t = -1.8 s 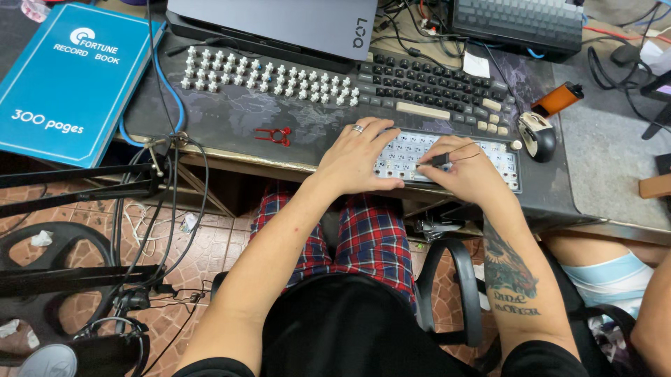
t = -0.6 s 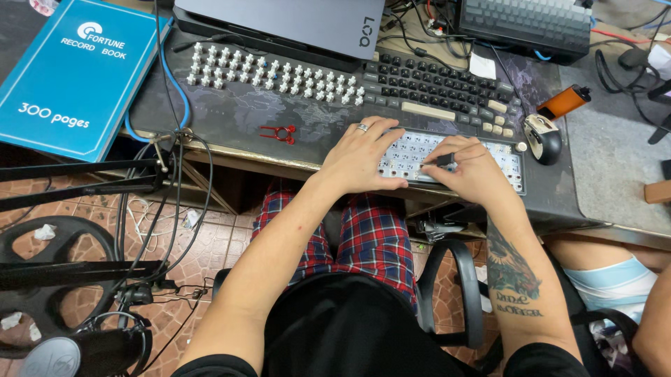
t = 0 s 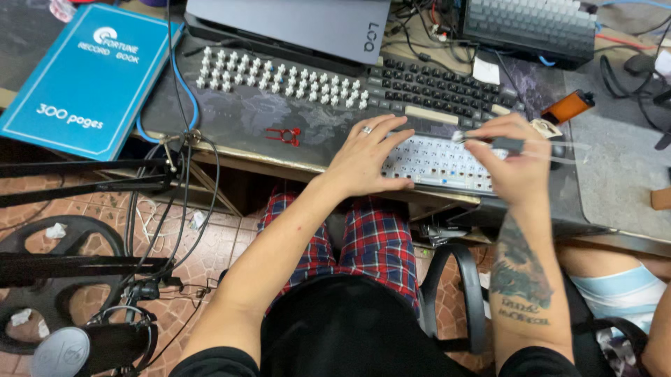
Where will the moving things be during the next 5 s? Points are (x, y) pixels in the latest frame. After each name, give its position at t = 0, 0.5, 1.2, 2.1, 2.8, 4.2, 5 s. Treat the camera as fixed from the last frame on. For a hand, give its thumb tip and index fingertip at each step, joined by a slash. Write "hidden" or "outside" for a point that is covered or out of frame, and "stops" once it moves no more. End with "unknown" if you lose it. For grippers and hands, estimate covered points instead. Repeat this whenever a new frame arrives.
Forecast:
black-handled wire switch puller: (507, 143) (394, 153) (334, 136) (324, 142) (395, 141) (427, 167) (406, 158)
keyboard base with white plate: (451, 164) (451, 164) (451, 164) (451, 164) (451, 164) (404, 159) (403, 159)
small white keyboard switch: (458, 136) (351, 150) (290, 133) hidden (236, 91) stops
left hand: (410, 185)/(411, 130) (344, 158)/(344, 145) (284, 142)/(281, 130) (222, 88)/(225, 76) (325, 101)/(328, 83) (370, 196)/(358, 126) (371, 196)/(354, 127)
right hand: (468, 145)/(474, 135) (364, 161)/(362, 145) (310, 132)/(303, 129) (300, 136)/(297, 132) (371, 134)/(377, 130) (406, 171)/(410, 161) (386, 171)/(389, 165)

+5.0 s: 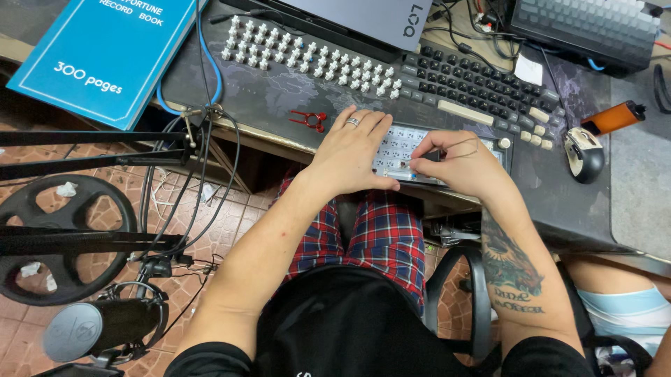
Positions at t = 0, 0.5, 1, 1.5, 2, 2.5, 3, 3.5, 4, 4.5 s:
right hand: (413, 166)/(416, 161) (411, 173)/(412, 160) (415, 158)/(416, 157) (413, 152)/(415, 156) (409, 160)/(408, 160) (407, 168)/(410, 160) stops

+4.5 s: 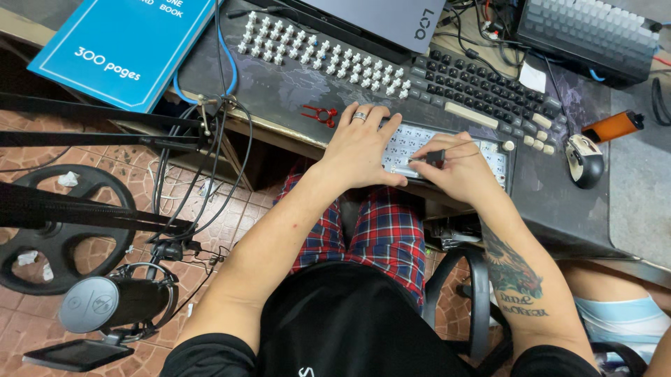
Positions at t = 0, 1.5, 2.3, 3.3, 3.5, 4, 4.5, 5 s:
black-handled wire switch puller: (435, 156) (434, 155) (433, 154) (461, 158) (450, 150) (428, 144) (425, 153) (458, 147)
small white keyboard switch: hidden hidden (409, 161) (421, 151) (413, 142) hidden hidden hidden
left hand: (401, 186)/(394, 116) (400, 185)/(394, 116) (399, 184)/(393, 115) (417, 158)/(421, 144) (406, 150)/(407, 136) (321, 68)/(323, 54) (307, 56)/(314, 45) (335, 68)/(334, 46)
right hand: (413, 168)/(418, 162) (412, 166)/(417, 161) (411, 164)/(416, 159) (426, 158)/(430, 149) (421, 142)/(416, 136) (402, 131)/(393, 132) (399, 148)/(392, 147) (435, 146)/(436, 138)

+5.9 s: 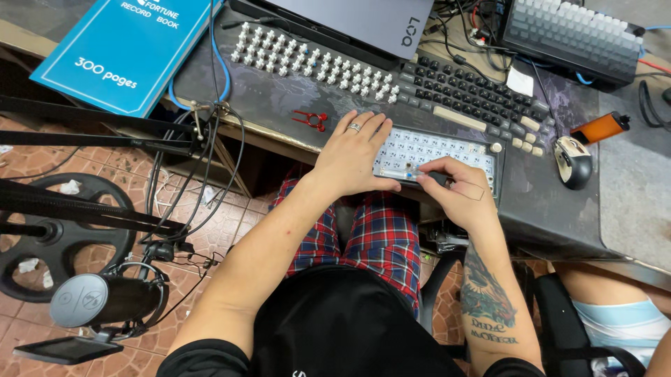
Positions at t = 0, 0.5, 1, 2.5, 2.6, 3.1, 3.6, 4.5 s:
black-handled wire switch puller: (441, 178) (439, 163) (436, 160) stops

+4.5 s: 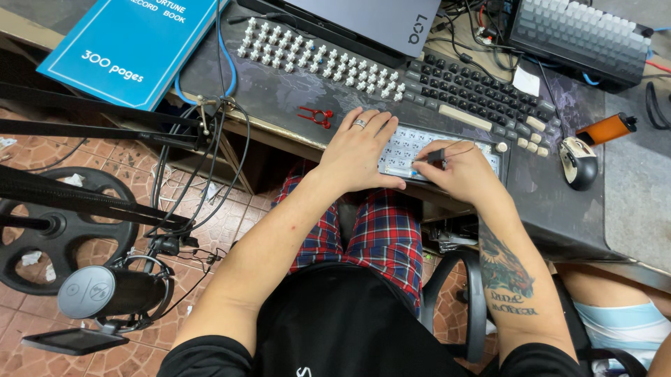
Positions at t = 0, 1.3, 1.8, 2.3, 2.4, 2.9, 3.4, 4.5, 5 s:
black-handled wire switch puller: (436, 156) (434, 157) (437, 156) (439, 159) (438, 159) (438, 162) (438, 160) (463, 133) (458, 166)
small white keyboard switch: hidden hidden hidden hidden hidden hidden (415, 167) (428, 139) (415, 146)
left hand: (400, 189)/(390, 119) (400, 189)/(389, 118) (400, 190)/(390, 120) (401, 190)/(390, 119) (401, 191)/(390, 119) (401, 191)/(392, 120) (400, 192)/(392, 120) (421, 165)/(416, 133) (409, 159)/(415, 135)
right hand: (417, 168)/(421, 160) (415, 168)/(418, 161) (417, 168)/(421, 161) (418, 169)/(423, 163) (418, 168)/(424, 164) (420, 169)/(431, 171) (420, 168)/(437, 174) (442, 137)/(438, 138) (422, 158)/(427, 146)

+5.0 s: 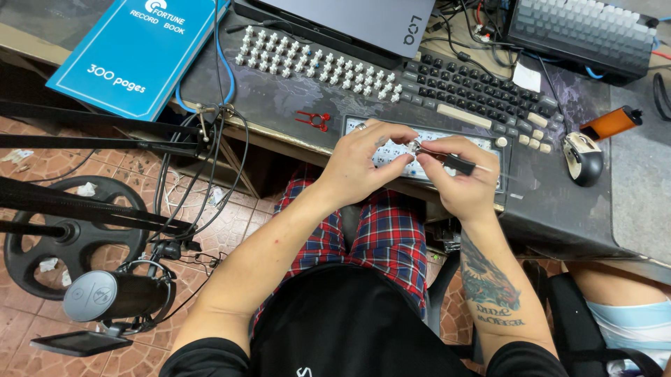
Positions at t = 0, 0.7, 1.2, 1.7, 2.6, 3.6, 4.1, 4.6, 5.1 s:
black-handled wire switch puller: (458, 164) (462, 164) (471, 152) (369, 156) (394, 151) (480, 176) (470, 183) (470, 164) (467, 163)
keyboard base with white plate: (424, 151) (424, 151) (424, 151) (424, 151) (424, 151) (439, 155) stops
small white keyboard switch: (414, 146) (413, 152) (371, 113) (300, 76) hidden (310, 81) stops
left hand: (407, 159)/(412, 136) (409, 158)/(417, 144) (373, 118)/(374, 105) (303, 80)/(300, 69) (302, 77)/(304, 67) (426, 197)/(423, 126) stops
right hand: (422, 158)/(426, 146) (428, 160)/(432, 150) (445, 148)/(445, 143) (349, 155)/(348, 146) (377, 153)/(374, 145) (460, 171)/(460, 166) (454, 176)/(455, 171) (453, 165)/(451, 162) (445, 170)/(450, 165)

